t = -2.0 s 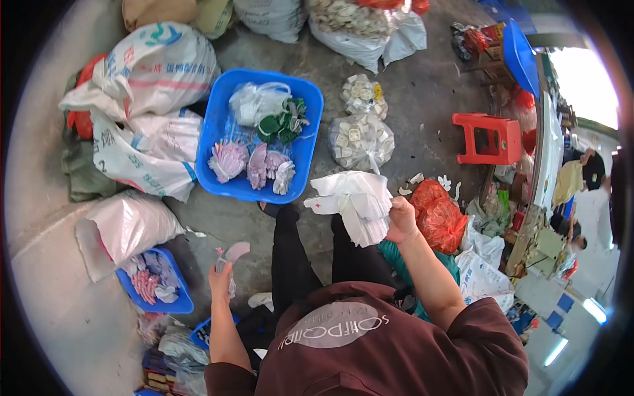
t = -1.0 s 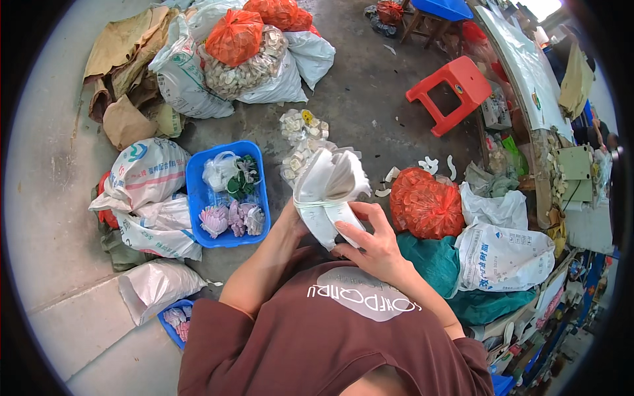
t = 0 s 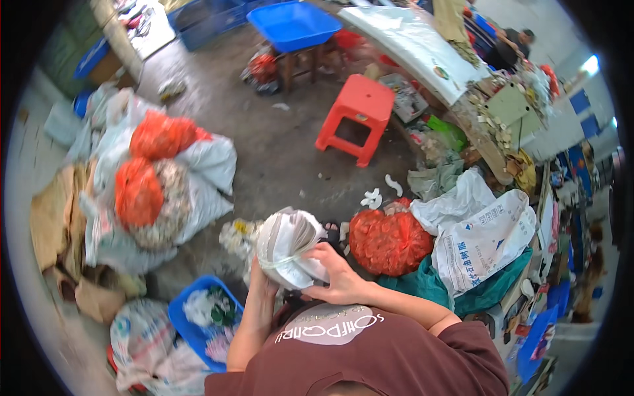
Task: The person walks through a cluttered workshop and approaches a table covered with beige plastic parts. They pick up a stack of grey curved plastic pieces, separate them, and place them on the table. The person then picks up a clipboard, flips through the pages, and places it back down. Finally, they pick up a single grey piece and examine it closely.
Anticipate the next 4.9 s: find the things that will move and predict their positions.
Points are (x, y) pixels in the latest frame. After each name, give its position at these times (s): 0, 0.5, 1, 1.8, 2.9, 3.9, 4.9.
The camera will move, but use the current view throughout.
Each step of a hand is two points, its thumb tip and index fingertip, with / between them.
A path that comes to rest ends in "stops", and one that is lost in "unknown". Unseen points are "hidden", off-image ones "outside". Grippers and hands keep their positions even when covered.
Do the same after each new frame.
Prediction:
banded bundle of white curved pieces: (290, 247) (332, 136) (299, 88) (253, 38) (238, 5) outside outside
stack of grey curved pieces: hidden hidden hidden (196, 90) (162, 67) (191, 20) outside
left hand: (268, 242)/(279, 232) (312, 134)/(321, 133) (281, 98)/(290, 96) (189, 91)/(195, 93) (161, 63)/(164, 66) (189, 17)/(188, 22) outside
right hand: (307, 289)/(304, 256) (352, 159)/(345, 130) (305, 91)/(312, 78) (255, 37)/(263, 38) (238, 2)/(246, 5) outside outside

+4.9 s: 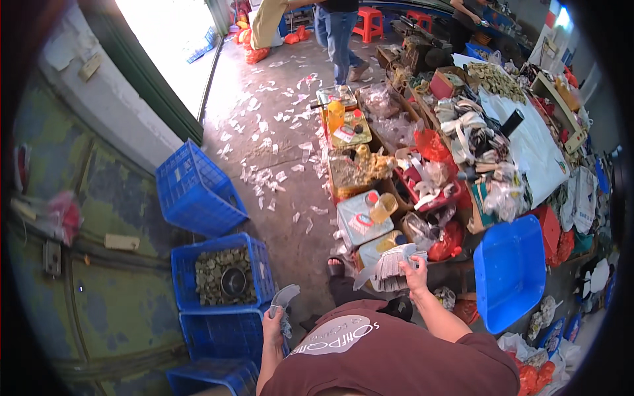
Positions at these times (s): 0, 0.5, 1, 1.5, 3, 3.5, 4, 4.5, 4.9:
banded bundle of white curved pieces: (393, 267) (374, 190) (342, 127) (342, 83) (391, 31) (420, 39) (438, 48) (463, 69) (462, 69)
stack of grey curved pieces: (281, 302) (259, 217) (259, 119) (278, 80) (337, 35) (378, 36) (433, 41) (441, 46) (448, 51)
left hand: (281, 307)/(278, 306) (255, 218)/(256, 223) (255, 118)/(253, 122) (276, 77)/(273, 81) (337, 33)/(335, 36) (378, 33)/(376, 36) (430, 36)/(432, 39) (439, 42)/(440, 45) (448, 47)/(449, 52)
right hand: (401, 263)/(411, 257) (380, 188)/(392, 188) (344, 121)/(357, 127) (341, 79)/(352, 84) (387, 28)/(394, 34) (415, 34)/(421, 41) (436, 44)/(439, 50) (453, 63)/(460, 68) (454, 63)/(459, 69)

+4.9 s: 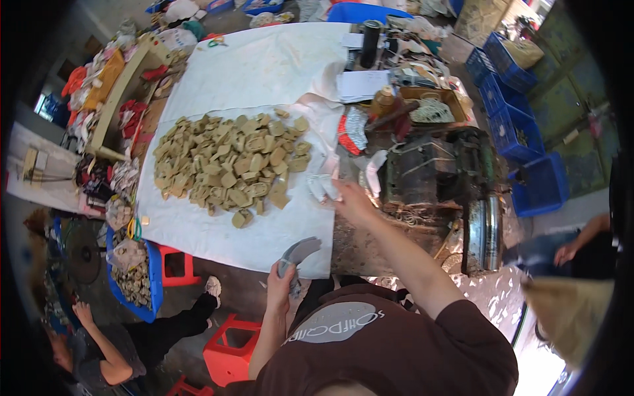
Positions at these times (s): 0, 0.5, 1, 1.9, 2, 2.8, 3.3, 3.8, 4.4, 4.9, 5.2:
stack of grey curved pieces: (295, 257) (296, 234) (335, 239) (312, 236) (293, 226) (332, 225) (347, 238) (353, 240) (360, 237) (367, 245) (371, 246)
left hand: (291, 266)/(286, 260) (282, 243)/(290, 236) (316, 243)/(327, 237) (303, 224)/(316, 223) (284, 214)/(297, 213) (319, 223)/(325, 216) (334, 225)/(342, 220) (343, 228)/(345, 219) (352, 237)/(351, 223) (369, 247)/(357, 223) (367, 248)/(362, 224)
right hand: (330, 202)/(332, 181) (345, 234)/(346, 224) (333, 258)/(335, 253) (377, 273)/(378, 271) (391, 263)/(390, 261) (342, 248)/(349, 238) (372, 244)/(374, 235) (420, 299)/(419, 292) (365, 258)/(369, 251) (375, 254)/(375, 253) (384, 251)/(383, 251)

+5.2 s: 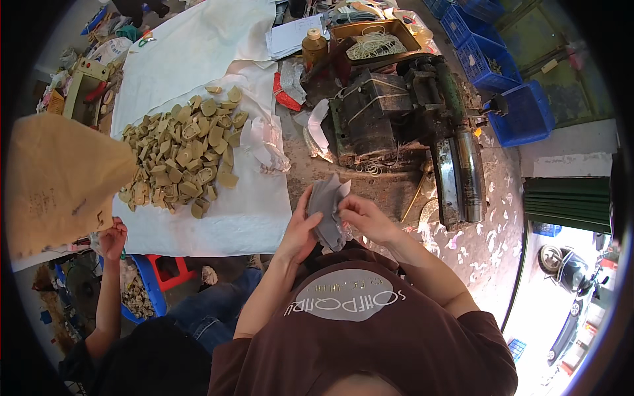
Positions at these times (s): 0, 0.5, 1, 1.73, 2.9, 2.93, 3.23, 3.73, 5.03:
stack of grey curved pieces: (327, 210) (291, 212) (258, 217) (267, 216) (264, 200) (264, 200) (266, 202) (258, 204) (246, 212)
blue clipboard with papers: (296, 37) (296, 37) (296, 37) (299, 32) (238, 75) (240, 74) (246, 78) (264, 45) (329, 215)
left hand: (321, 213)/(313, 186) (285, 214)/(279, 194) (261, 221)/(245, 206) (278, 230)/(261, 208) (274, 214)/(256, 196) (274, 214)/(256, 196) (277, 217)/(259, 199) (266, 219)/(248, 201) (323, 238)/(329, 220)
right hand: (342, 213)/(342, 213) (399, 254)/(396, 246) (289, 88)/(292, 82) (300, 48)/(307, 48) (272, 84)/(282, 63) (270, 91)/(274, 68) (276, 105)/(259, 92) (298, 73)/(303, 60) (361, 233)/(364, 227)

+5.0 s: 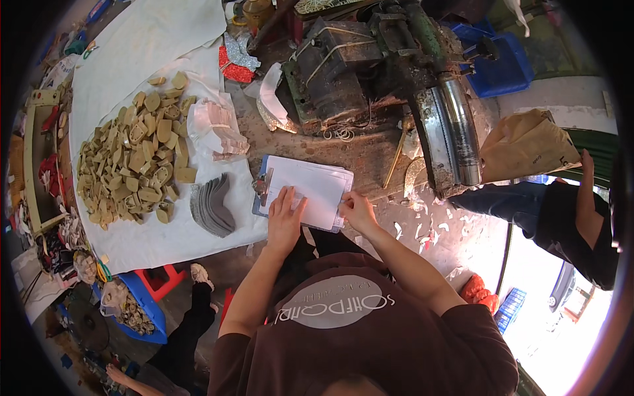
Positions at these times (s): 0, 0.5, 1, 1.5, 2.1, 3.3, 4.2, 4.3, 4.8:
handwritten paper form: hidden (337, 186) (324, 196) (335, 201) (350, 206) (363, 154) (357, 192) (356, 189) (341, 170)
left hand: (300, 219)/(303, 197) (310, 222)/(307, 198) (287, 206)/(286, 195) (299, 219)/(298, 203) (264, 201)/(260, 182) (261, 202)/(259, 182) unknown
right hand: (341, 206)/(344, 198) (318, 209)/(315, 200) (341, 202)/(348, 203) (337, 199)/(336, 198) (347, 198)/(344, 190) (392, 182)/(398, 186) (378, 207)/(374, 185) (377, 202)/(372, 180) (373, 185)/(380, 174)

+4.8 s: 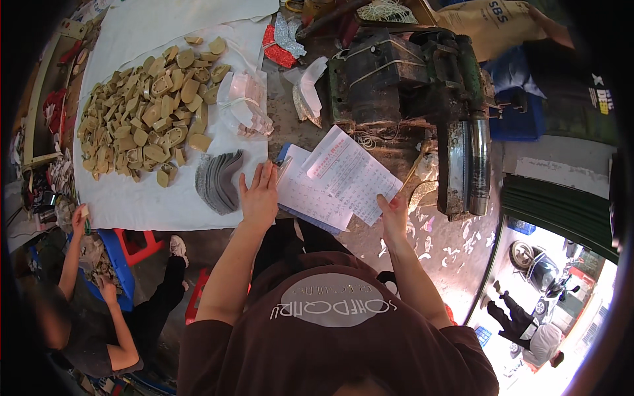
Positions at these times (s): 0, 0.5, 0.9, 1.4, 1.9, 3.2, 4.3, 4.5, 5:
blue clipboard with papers: (313, 188) (316, 187) (315, 188) (319, 195) (316, 195) (316, 195) (262, 15) (259, 18) (247, 17)
handwritten paper form: (354, 175) (349, 173) (345, 182) (325, 195) (320, 195) (320, 196) (262, 15) (260, 19) (248, 17)
left hand: (269, 190)/(272, 168) (270, 189)/(273, 168) (271, 188)/(274, 168) (271, 188)/(274, 169) (270, 188)/(274, 168) (306, 225)/(310, 224) (185, 218)/(186, 211) (192, 215)/(192, 208) (238, 201)/(199, 188)
right hand: (381, 197)/(389, 188) (349, 163)/(366, 144) (345, 163)/(349, 154) (319, 180)/(326, 169) (308, 174)/(314, 165) (324, 178)/(330, 163) (284, 14)/(294, 3) (282, 25)/(285, 10) (262, 51)/(257, 35)

